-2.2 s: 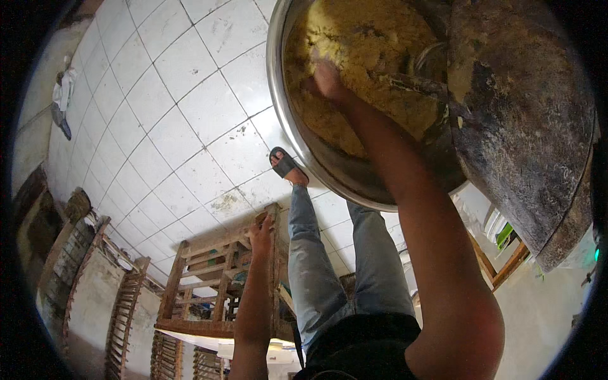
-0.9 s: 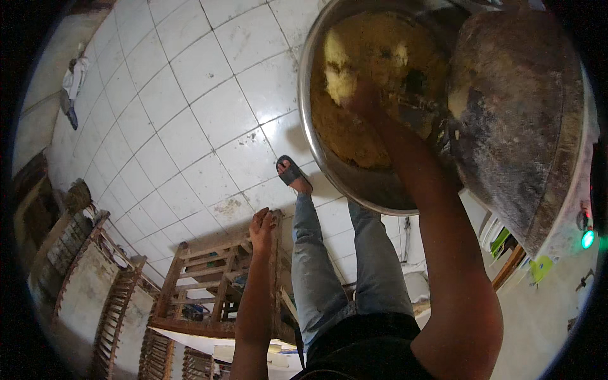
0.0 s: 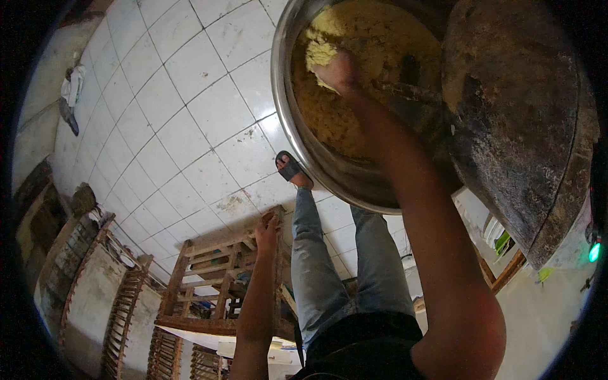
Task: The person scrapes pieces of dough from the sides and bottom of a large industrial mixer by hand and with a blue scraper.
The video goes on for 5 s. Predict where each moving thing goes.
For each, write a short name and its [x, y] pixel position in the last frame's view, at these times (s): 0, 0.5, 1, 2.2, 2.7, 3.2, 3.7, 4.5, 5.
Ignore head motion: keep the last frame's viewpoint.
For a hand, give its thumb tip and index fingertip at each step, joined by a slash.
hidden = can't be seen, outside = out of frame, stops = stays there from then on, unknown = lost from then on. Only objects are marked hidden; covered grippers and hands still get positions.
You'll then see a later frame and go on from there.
blue plastic dough scraper: hidden hidden hidden [280, 345] [296, 340] [300, 336] [245, 349] [214, 251] [218, 242]
crumbly yellow dough: [361, 74] [365, 77] [363, 75] [390, 20] [397, 22] [384, 19] [397, 37] [370, 71] [373, 68]
left hand: [275, 218]/[274, 213] [277, 212]/[276, 207] [284, 225]/[283, 220] [291, 339]/[287, 345] [297, 340]/[302, 344] [306, 337]/[310, 335] [253, 363]/[250, 359] [206, 272]/[200, 260] [208, 264]/[206, 254]
right hand: [328, 90]/[329, 73] [359, 130]/[356, 114] [351, 142]/[349, 127] [383, 113]/[384, 100] [375, 109]/[375, 96] [364, 104]/[364, 91] [343, 113]/[344, 98] [304, 83]/[316, 71] [301, 97]/[314, 68]

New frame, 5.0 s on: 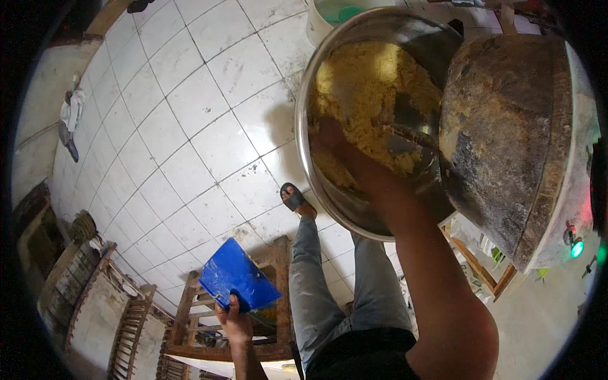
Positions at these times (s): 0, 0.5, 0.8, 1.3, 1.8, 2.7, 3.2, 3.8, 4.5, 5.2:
blue plastic dough scraper: [238, 276] [242, 278] [238, 282] [229, 289] [227, 287] [386, 212] [407, 212] [410, 206] [362, 142] [365, 151]
crumbly yellow dough: [371, 106] [371, 111] [374, 114] [369, 127] [369, 125] [409, 118] stops
left hand: [232, 298]/[227, 288] [239, 300]/[229, 289] [234, 306]/[225, 294] [226, 313]/[220, 303] [223, 312]/[215, 300] [363, 245]/[364, 236] [381, 251]/[388, 245] [381, 237]/[393, 221] [347, 169]/[342, 154] [348, 179]/[344, 172]
right hand: [306, 137]/[316, 108] [310, 142]/[310, 119] [330, 141]/[333, 123] [331, 144]/[336, 127] [343, 159]/[344, 137] [357, 131]/[339, 125] [374, 143]/[353, 129] [412, 152]/[391, 137] [395, 172]/[369, 149] [346, 160]/[328, 155]

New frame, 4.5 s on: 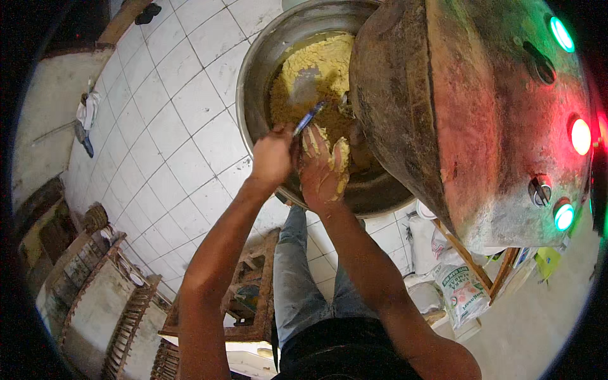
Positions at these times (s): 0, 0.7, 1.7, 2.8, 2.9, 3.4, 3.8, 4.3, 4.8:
blue plastic dough scraper: [307, 120] [298, 124] [310, 145] [290, 130] [293, 126] [309, 128] stops
left hand: [294, 145]/[289, 132] [284, 150]/[279, 143] [286, 169]/[285, 154] [289, 145]/[286, 138] [287, 139]/[284, 132] [290, 147]/[292, 132] [298, 146]/[298, 132] [294, 146]/[294, 132] [293, 146]/[294, 133]
right hand: [340, 146]/[318, 128] [305, 141]/[290, 138] [305, 152]/[324, 128] [301, 140]/[319, 106] [300, 167]/[313, 122] [315, 187]/[308, 161] [328, 184]/[318, 169] [325, 184]/[323, 177] [313, 190]/[313, 186]

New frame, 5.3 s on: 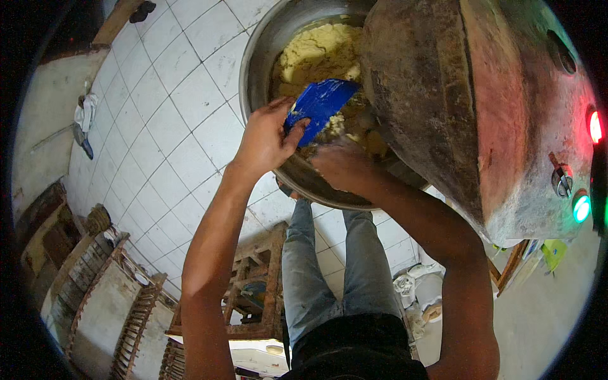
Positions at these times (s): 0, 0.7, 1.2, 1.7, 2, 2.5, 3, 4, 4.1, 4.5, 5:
blue plastic dough scraper: [319, 107] [311, 107] [280, 122] [300, 116] [291, 106] [305, 117] [318, 150] [279, 118] [290, 123] [284, 99] [326, 121]
left hand: [301, 126]/[301, 108] [298, 134]/[293, 129] [271, 143]/[269, 132] [283, 139]/[280, 126] [286, 132]/[279, 123] [292, 143]/[286, 135] [290, 159]/[284, 151] [273, 137]/[272, 127] [280, 141]/[279, 129] [278, 124]/[274, 116] [298, 147]/[303, 127]
right hand: [320, 173]/[317, 165] [321, 116]/[319, 111] [299, 155]/[295, 116] [288, 151]/[299, 112] [317, 126]/[346, 102] [314, 146]/[341, 104] [300, 164]/[321, 105] [318, 193]/[318, 169] [317, 198]/[319, 176] [318, 188]/[311, 146] [326, 161]/[325, 154]

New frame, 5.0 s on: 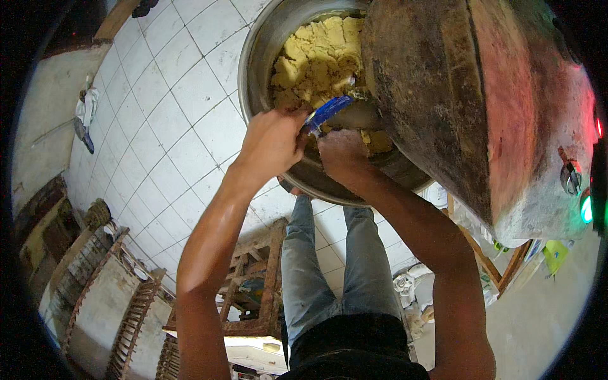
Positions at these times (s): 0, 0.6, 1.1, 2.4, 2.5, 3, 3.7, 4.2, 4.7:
blue plastic dough scraper: [327, 112] [289, 95] [290, 161] [291, 126] [280, 121] [284, 119] [265, 121] [272, 112] [275, 126]
left hand: [297, 139]/[303, 118] [289, 110]/[286, 103] [286, 179]/[280, 176] [276, 145]/[274, 132] [269, 139]/[267, 130] [283, 142]/[275, 135] [265, 143]/[258, 138] [269, 134]/[262, 130] [272, 149]/[264, 141]
right hand: [327, 154]/[325, 148] [348, 141]/[334, 105] [375, 112]/[332, 96] [317, 183]/[304, 156] [336, 164]/[323, 138] [341, 167]/[326, 132] [390, 139]/[349, 98] [382, 139]/[333, 107] [380, 132]/[336, 109]

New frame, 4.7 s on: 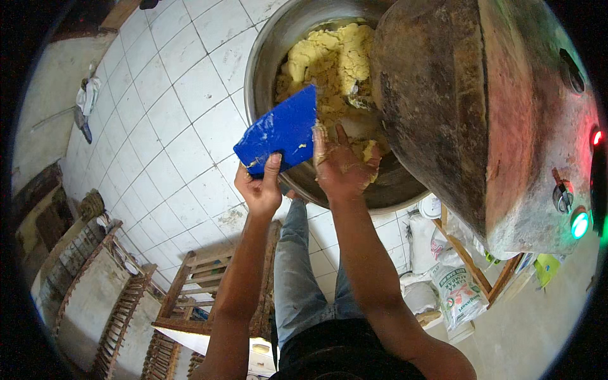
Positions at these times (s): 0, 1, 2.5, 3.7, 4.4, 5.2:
blue plastic dough scraper: [279, 132] [268, 134] [312, 115] [305, 131] [298, 116] [304, 105]
left hand: [275, 155]/[267, 146] [265, 157]/[255, 151] [298, 128]/[292, 115] [288, 143]/[282, 127] [284, 131]/[277, 118] [300, 111]/[294, 101]
right hand: [381, 144]/[338, 119] [379, 165]/[350, 129] [317, 222]/[319, 199] [320, 216]/[320, 198] [333, 207]/[332, 198] [323, 190]/[320, 182]

